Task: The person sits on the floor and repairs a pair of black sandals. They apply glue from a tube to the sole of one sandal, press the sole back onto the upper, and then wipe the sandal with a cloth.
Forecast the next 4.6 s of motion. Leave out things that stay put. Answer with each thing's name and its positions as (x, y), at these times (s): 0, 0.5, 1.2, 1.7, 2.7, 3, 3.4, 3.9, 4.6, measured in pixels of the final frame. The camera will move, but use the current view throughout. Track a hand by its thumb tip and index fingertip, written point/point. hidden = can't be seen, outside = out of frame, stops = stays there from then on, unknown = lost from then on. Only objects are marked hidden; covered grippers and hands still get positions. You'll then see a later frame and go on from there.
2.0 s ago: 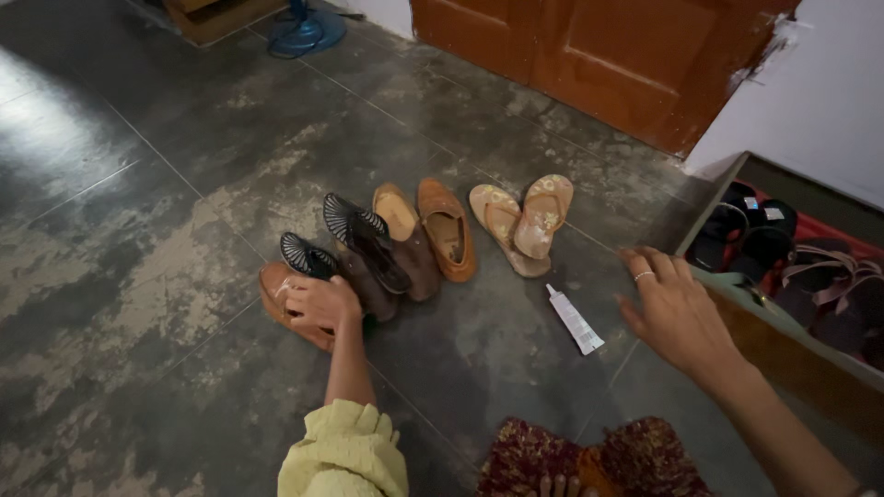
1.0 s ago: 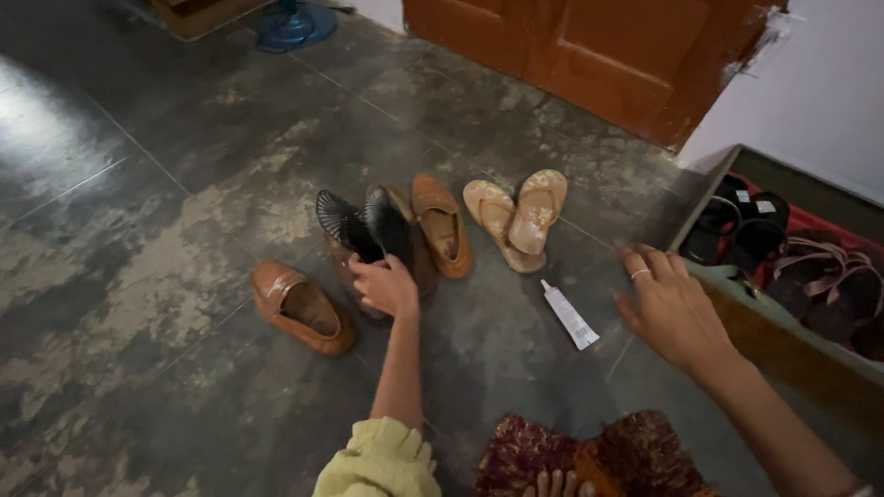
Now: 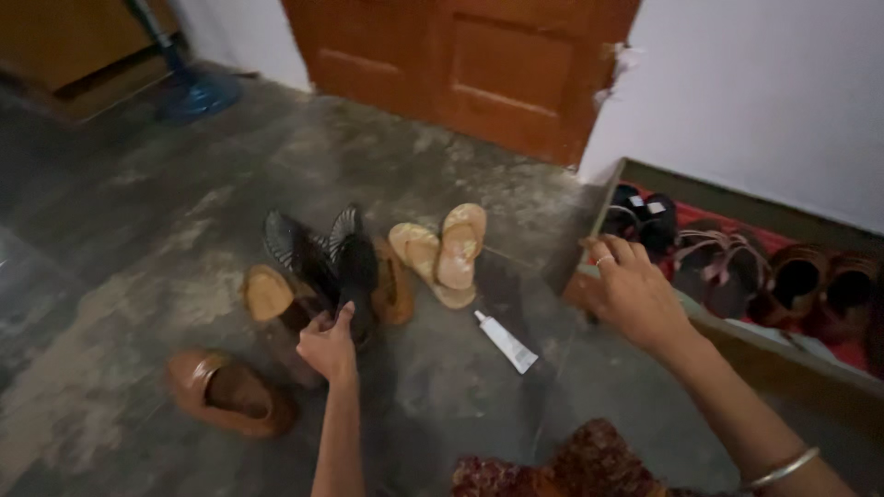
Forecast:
black sandal with striped toe: (301, 258) (622, 193) (845, 417) (731, 421) (756, 427) (756, 427) (756, 427) (756, 427) (769, 430)
black sandal with striped toe: (354, 262) (644, 246) (820, 491) outside outside stops
left hand: (350, 305)/(327, 318) (602, 277)/(593, 275) (769, 478)/(734, 461) (705, 453)/(654, 431) (753, 404)/(816, 368) (732, 394)/(744, 344) (709, 398)/(688, 374) (721, 481)/(692, 421) (716, 468)/(703, 410)
right hand: (583, 286)/(587, 242) (692, 294)/(683, 296) outside outside (867, 457)/outside (822, 450)/(831, 450) (792, 461)/(788, 476) (742, 470)/(731, 473) (742, 469)/(738, 471)

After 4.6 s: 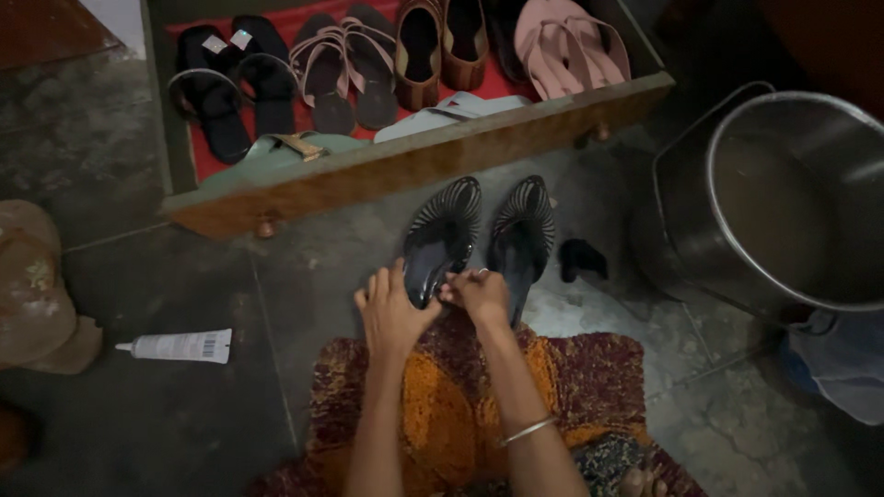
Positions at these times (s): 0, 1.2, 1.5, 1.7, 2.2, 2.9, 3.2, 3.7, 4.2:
black sandal with striped toe: (441, 246) (420, 234) (448, 222) (436, 172) (479, 146) (477, 153) (468, 149) (473, 160) (466, 156)
left hand: (436, 301)/(399, 262) (405, 232)/(377, 210) (356, 145)/(312, 117) (450, 203)/(414, 166) (492, 199)/(427, 126) (490, 208)/(435, 140) (483, 200)/(434, 133) (487, 206)/(430, 142) (479, 196)/(429, 139)
right hand: (458, 277)/(458, 280) (445, 235)/(445, 217) (458, 201)/(463, 189) (465, 179)/(463, 175) (508, 166)/(510, 164) (502, 180)/(513, 166) (500, 170)/(504, 156) (498, 180)/(508, 165) (502, 163)/(504, 155)

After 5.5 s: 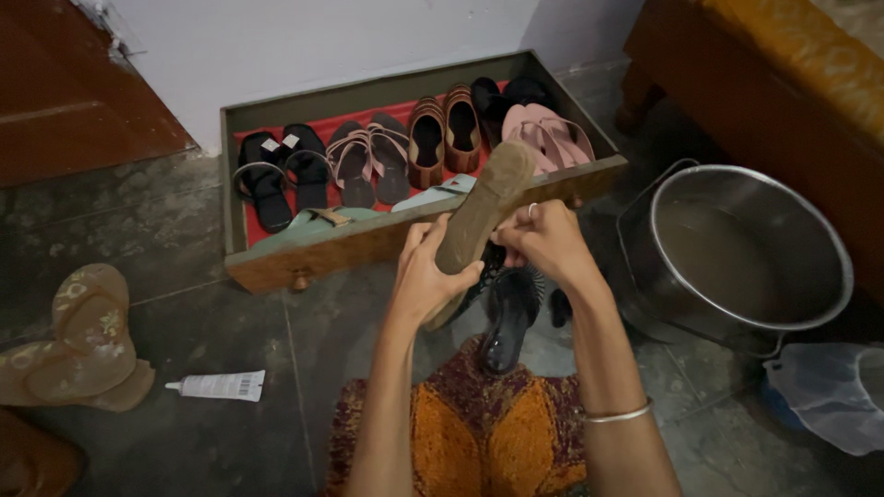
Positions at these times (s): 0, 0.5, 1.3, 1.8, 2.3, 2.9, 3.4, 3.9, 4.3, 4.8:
black sandal with striped toe: (477, 228) (476, 227) (478, 230) (481, 234) (479, 240) (472, 264) (471, 267) (449, 279) (451, 282) (463, 270)
left hand: (477, 267)/(441, 214) (480, 268)/(443, 214) (478, 271)/(447, 214) (479, 275)/(449, 221) (479, 280)/(450, 224) (469, 278)/(448, 258) (474, 291)/(446, 251) (434, 281)/(453, 271) (418, 278)/(463, 287) (446, 255)/(439, 244)
right hand: (500, 234)/(500, 238) (501, 232)/(502, 237) (506, 234)/(505, 240) (505, 238)/(505, 241) (508, 246)/(505, 248) (496, 248)/(493, 250) (497, 257)/(494, 259) (483, 243)/(482, 261) (475, 246)/(490, 263) (486, 248)/(515, 271)

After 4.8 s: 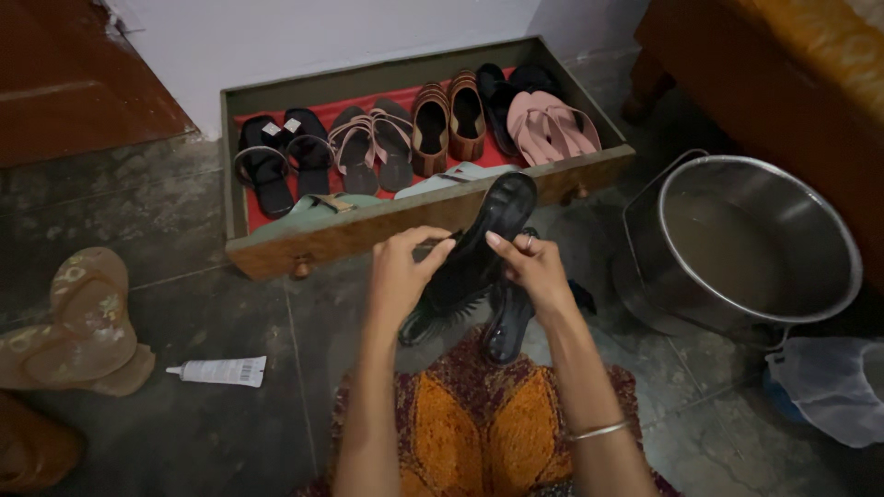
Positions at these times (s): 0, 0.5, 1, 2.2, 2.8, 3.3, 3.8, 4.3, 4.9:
black sandal with striped toe: (468, 258) (454, 271) (433, 300) (417, 311) (400, 321) stops
white glue tube: (222, 371) (222, 371) (222, 371) (222, 371) (217, 368) (257, 342) (522, 239) (571, 238) (570, 238)
small white tube cap: (173, 370) (173, 370) (173, 370) (173, 370) (161, 368) (209, 317) (470, 218) (526, 218) (520, 217)
left hand: (451, 243)/(445, 233) (429, 249)/(420, 248) (410, 278)/(407, 279) (395, 282)/(386, 284) (222, 355)/(160, 390) (266, 325)/(261, 330) (521, 232)/(513, 225) (523, 227)/(520, 211) (506, 219)/(507, 218)
right hand: (491, 237)/(520, 261) (468, 264)/(490, 288) (448, 291)/(463, 306) (452, 297)/(464, 304) (453, 256)/(464, 268) (422, 267)/(436, 231) (561, 238)/(535, 227) (584, 244)/(568, 239) (578, 238)/(559, 224)

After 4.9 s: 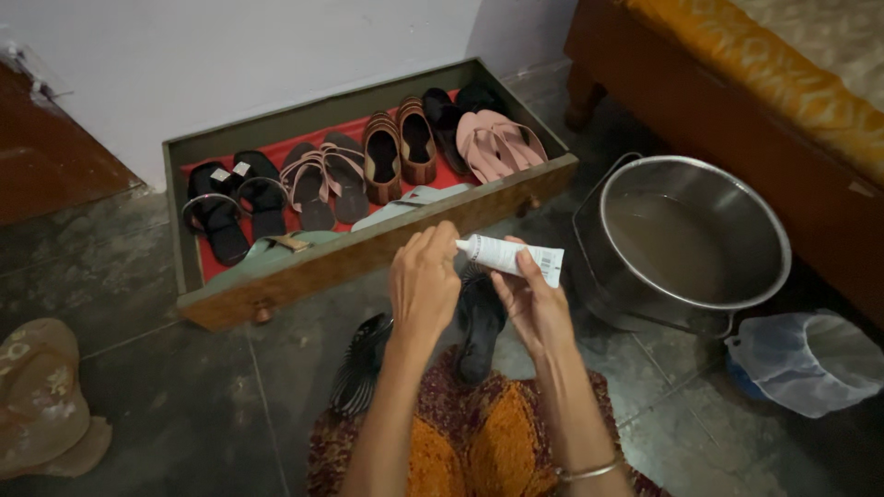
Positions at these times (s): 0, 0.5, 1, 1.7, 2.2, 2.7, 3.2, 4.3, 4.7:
white glue tube: (514, 258) (497, 254) (485, 259) (486, 255) (479, 252) (471, 251) (466, 250) (350, 145) (378, 122)
small white tube cap: (461, 244) hidden hidden (435, 254) (424, 261) (413, 259) (412, 256) (288, 160) (336, 208)
left hand: (450, 246)/(452, 244) (453, 250)/(451, 233) (438, 247)/(432, 256) (431, 256)/(425, 257) (419, 249)/(416, 273) (408, 236)/(415, 276) (407, 246)/(407, 259) (307, 160)/(319, 157) (337, 165)/(358, 169)
right hand: (527, 254)/(509, 242) (512, 239)/(490, 247) (500, 246)/(492, 247) (503, 239)/(491, 237) (494, 240)/(474, 234) (487, 241)/(467, 233) (470, 242)/(454, 234) (351, 165)/(354, 144) (382, 144)/(381, 148)

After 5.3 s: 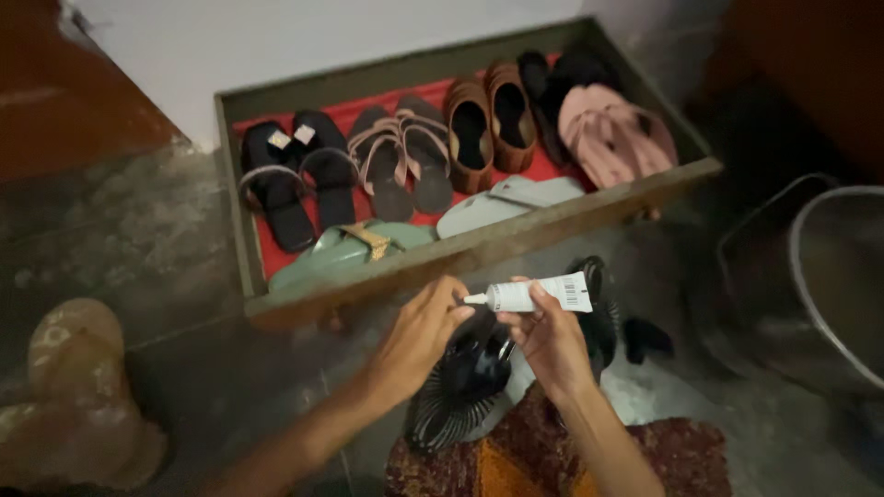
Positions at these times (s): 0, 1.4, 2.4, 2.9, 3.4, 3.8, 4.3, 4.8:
white glue tube: (537, 294) (548, 343) (519, 358) (514, 356) (512, 353) (518, 342) stops
small white tube cap: (474, 298) hidden (396, 356) stops
left hand: (470, 309)/(461, 300) (406, 355)/(391, 337) (444, 364)/(444, 351) stops
right hand: (537, 289)/(514, 281) (530, 346)/(522, 325) (497, 361)/(498, 352) (492, 363)/(493, 361) (489, 358)/(490, 354) (495, 345)/(496, 341) stops

